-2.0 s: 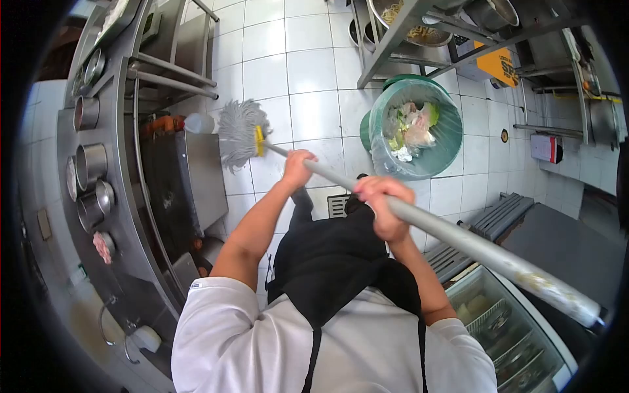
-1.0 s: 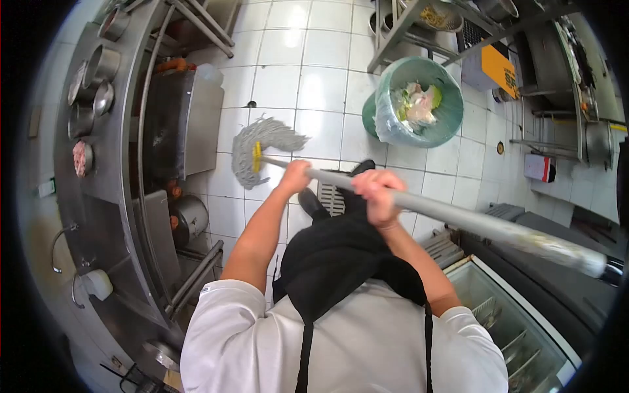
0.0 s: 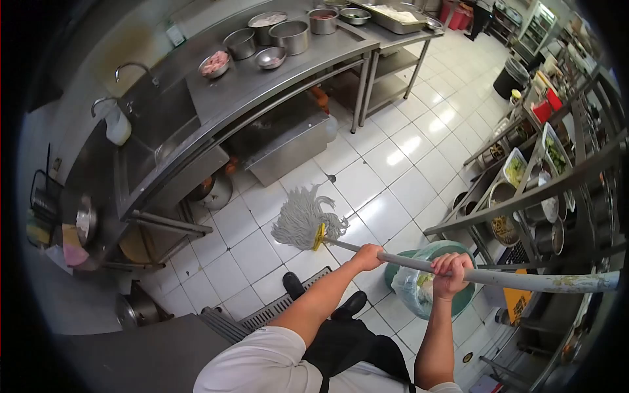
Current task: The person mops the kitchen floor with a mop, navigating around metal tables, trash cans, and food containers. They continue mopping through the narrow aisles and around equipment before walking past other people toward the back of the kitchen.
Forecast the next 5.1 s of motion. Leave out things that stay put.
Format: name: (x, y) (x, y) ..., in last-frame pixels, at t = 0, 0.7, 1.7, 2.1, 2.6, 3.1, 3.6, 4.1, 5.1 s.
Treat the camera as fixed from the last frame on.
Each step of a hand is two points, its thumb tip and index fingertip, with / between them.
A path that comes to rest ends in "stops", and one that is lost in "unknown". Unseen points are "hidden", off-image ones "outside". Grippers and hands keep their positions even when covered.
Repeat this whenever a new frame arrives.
gray string mop with long handle: (403, 260) (238, 253) (226, 236) (179, 258) (177, 272) (167, 245) (186, 262) (253, 262) (397, 323)
left hand: (384, 260)/(379, 257) (238, 259)/(236, 257) (256, 248)/(249, 249) (194, 268)/(192, 269) (182, 280)/(178, 280) (201, 249)/(197, 252) (196, 262)/(193, 261) (252, 262)/(248, 263) (381, 305)/(377, 305)
right hand: (459, 258)/(453, 267) (237, 239)/(238, 243) (184, 200)/(202, 201) (153, 239)/(160, 240) (164, 264)/(165, 263) (123, 247)/(129, 237) (169, 267)/(172, 264) (235, 260)/(244, 264) (459, 354)/(466, 345)

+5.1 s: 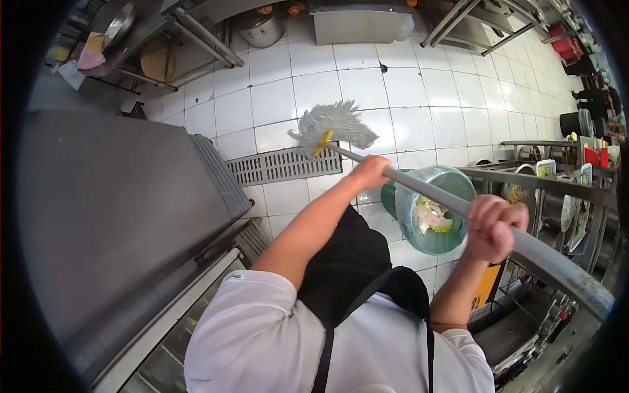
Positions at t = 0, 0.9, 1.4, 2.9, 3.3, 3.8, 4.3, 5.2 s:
gray string mop with long handle: (413, 184) (424, 275) (448, 330) (464, 374) (449, 377) (454, 346) (444, 385) (490, 328)
left hand: (390, 175)/(386, 173) (394, 242)/(389, 240) (429, 299)/(422, 297) (444, 351)/(445, 348) (437, 351)/(436, 349) (456, 318)/(461, 318) (430, 359)/(431, 355) (486, 309)/(492, 303)
right hand: (500, 224)/(502, 225) (474, 319)/(471, 322) (476, 384)/(483, 377) outside outside (455, 373)/(451, 373) outside (491, 352)/(489, 355)

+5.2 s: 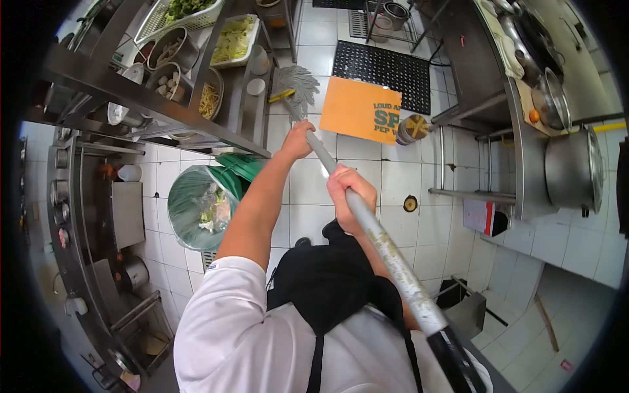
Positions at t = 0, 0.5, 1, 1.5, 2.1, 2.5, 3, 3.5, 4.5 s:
gray string mop with long handle: (323, 155) (339, 83) (348, 4) outside outside outside outside outside outside
left hand: (320, 142)/(311, 131) (331, 90)/(322, 91) (348, 37)/(339, 40) (339, 7)/(335, 13) (336, 1)/outside outside outside outside outside
right hand: (329, 184)/(338, 189) (365, 61)/(368, 70) outside outside outside outside outside outside outside

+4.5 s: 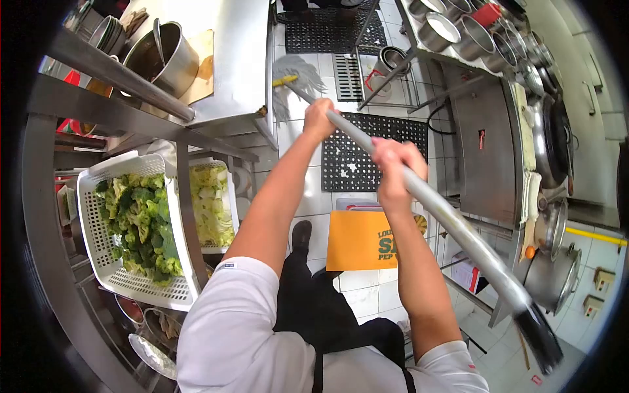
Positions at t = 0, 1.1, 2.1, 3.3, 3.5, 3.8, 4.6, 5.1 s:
gray string mop with long handle: (352, 131) (368, 358) outside outside outside outside outside outside
left hand: (336, 111)/(331, 109) (353, 308)/(345, 309) (367, 379)/(360, 379) (420, 381)/(416, 379) (398, 383)/(393, 382) (369, 373)/(363, 373) outside outside
right hand: (386, 149)/(386, 159) outside outside outside outside outside outside outside

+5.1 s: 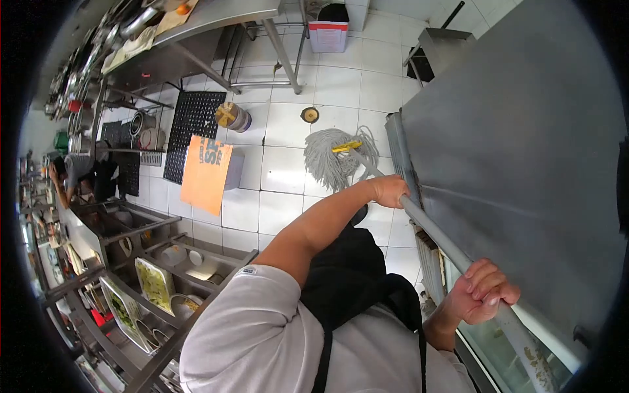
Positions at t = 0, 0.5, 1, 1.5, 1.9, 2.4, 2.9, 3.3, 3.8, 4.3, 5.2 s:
gray string mop with long handle: (430, 228) (413, 163) (360, 146) (274, 91) (247, 64) (255, 87) (231, 57) (230, 61) (224, 83) (203, 87) (186, 89)
left hand: (402, 207)/(399, 201) (385, 139)/(382, 135) (365, 148)/(350, 150) (277, 78)/(252, 80) (262, 60)/(256, 54) (277, 83)/(265, 84) (259, 61)/(245, 64) (256, 59)/(249, 60) (258, 73)/(246, 80) (231, 77)/(224, 76) (229, 82)/(219, 75)
right hand: (492, 296)/(491, 294) (466, 193)/(463, 199) unknown

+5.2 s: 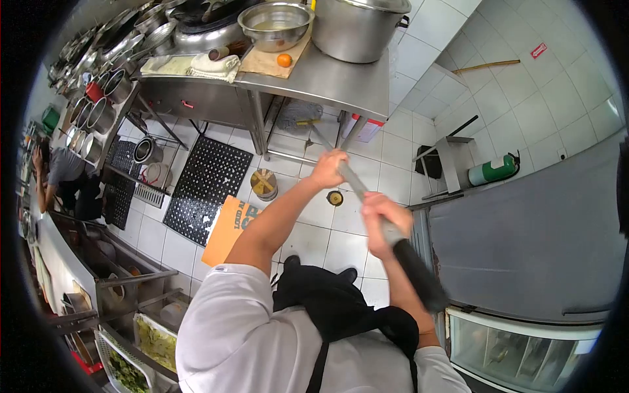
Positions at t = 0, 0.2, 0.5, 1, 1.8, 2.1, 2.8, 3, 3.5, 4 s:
gray string mop with long handle: (354, 181) (385, 212) (361, 196) (375, 210) (386, 201) (370, 190) (374, 168) (378, 176) (410, 195) (408, 195)
left hand: (356, 176)/(344, 165) (375, 201)/(360, 195) (360, 175)/(352, 175) (370, 199)/(357, 190) (370, 194)/(361, 187) (355, 175)/(347, 172) (351, 156)/(343, 156) (356, 164)/(347, 164) (381, 179)/(374, 178) (385, 179)/(371, 178)
right hand: (367, 205)/(369, 214) (455, 254)/(447, 267) (372, 225)/(380, 235) (402, 260)/(410, 263) (439, 258)/(442, 250) (414, 225)/(415, 227) (432, 188)/(427, 188) (429, 198)/(426, 204) (476, 221)/(472, 225) (485, 222)/(477, 232)

